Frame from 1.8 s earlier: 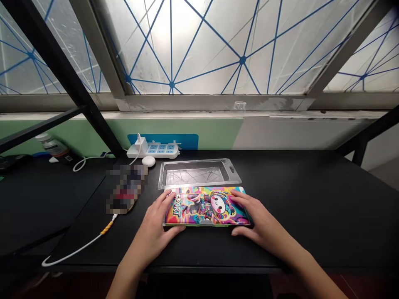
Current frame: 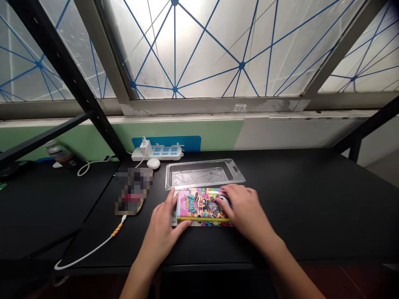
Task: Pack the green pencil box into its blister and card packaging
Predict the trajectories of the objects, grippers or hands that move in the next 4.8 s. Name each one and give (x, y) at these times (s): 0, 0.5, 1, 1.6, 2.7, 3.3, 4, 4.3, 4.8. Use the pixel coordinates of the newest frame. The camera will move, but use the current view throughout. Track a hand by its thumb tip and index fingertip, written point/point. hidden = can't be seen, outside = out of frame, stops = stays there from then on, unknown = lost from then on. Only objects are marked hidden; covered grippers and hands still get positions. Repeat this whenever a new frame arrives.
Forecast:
green pencil box with cartoon lid: (212, 206) (211, 204) (215, 206) (216, 204) (205, 169) (201, 171) (195, 172) (191, 177) (195, 178)
colorful cartoon backing card: (214, 209) (214, 209) (214, 209) (214, 209) (214, 209) (212, 207) (223, 220) (253, 187) (256, 185)
clear plastic blister tray: (204, 174) (204, 174) (204, 174) (204, 174) (204, 174) (204, 174) (197, 172) (194, 177) (198, 179)
left hand: (185, 217)/(174, 188) (183, 215)/(174, 187) (176, 211)/(184, 199) (172, 208)/(180, 195) (184, 181)/(179, 167) (195, 178)/(194, 168) (198, 176)/(195, 165) (196, 176)/(195, 170) (198, 179)/(196, 171)
right hand: (221, 195)/(222, 192) (216, 187)/(212, 192) (253, 237)/(248, 224) (256, 220)/(252, 201) (232, 177)/(229, 166) (218, 203)/(214, 192) (220, 198)/(227, 198) (243, 172)/(251, 178) (248, 166)/(257, 175)

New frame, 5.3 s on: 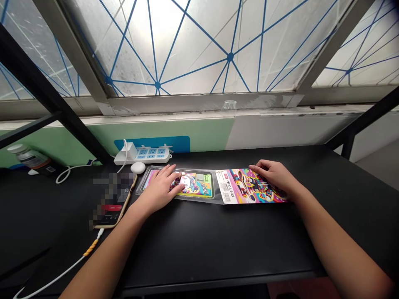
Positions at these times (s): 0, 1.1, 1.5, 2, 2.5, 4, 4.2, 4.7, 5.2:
green pencil box with cartoon lid: (181, 184) (195, 191) (197, 187) (199, 184) (201, 180) (185, 198) (187, 198) (190, 197) (193, 196)
colorful cartoon backing card: (257, 186) (245, 194) (219, 191) (218, 193) (208, 189) (201, 191) (202, 195) (199, 188) (252, 191)
clear plastic blister tray: (184, 184) (195, 192) (197, 188) (199, 184) (201, 180) (189, 201) (190, 200) (194, 199) (197, 197)
left hand: (183, 184)/(182, 176) (166, 168)/(175, 164) (168, 167)/(173, 164) (172, 175)/(168, 164) (161, 162)/(173, 167) (161, 201)/(152, 180) (161, 212)/(165, 204) (192, 217)/(183, 179) (192, 218)/(187, 184)
right hand: (249, 166)/(257, 174) (228, 184)/(228, 174) (188, 183)/(190, 173) (233, 182)/(235, 176) (234, 185)/(243, 182) (214, 203)/(205, 196) (213, 215)/(199, 207) (183, 231)/(176, 198) (239, 211)/(229, 192)

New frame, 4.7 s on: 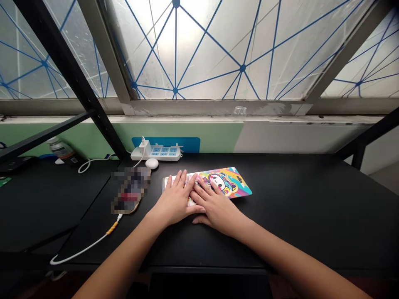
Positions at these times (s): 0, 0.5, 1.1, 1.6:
green pencil box with cartoon lid: (201, 191) (203, 191) (188, 183) (193, 175)
colorful cartoon backing card: (207, 186) (259, 191) (275, 192) (211, 223)
clear plastic blister tray: (206, 191) (208, 192) (191, 184) (196, 176)
left hand: (202, 210)/(195, 176) (203, 210)/(197, 181) (199, 188)/(198, 172) (203, 178)/(201, 166)
right hand: (193, 222)/(188, 192) (246, 209)/(237, 190) (252, 193)/(235, 181) (177, 254)/(171, 227)

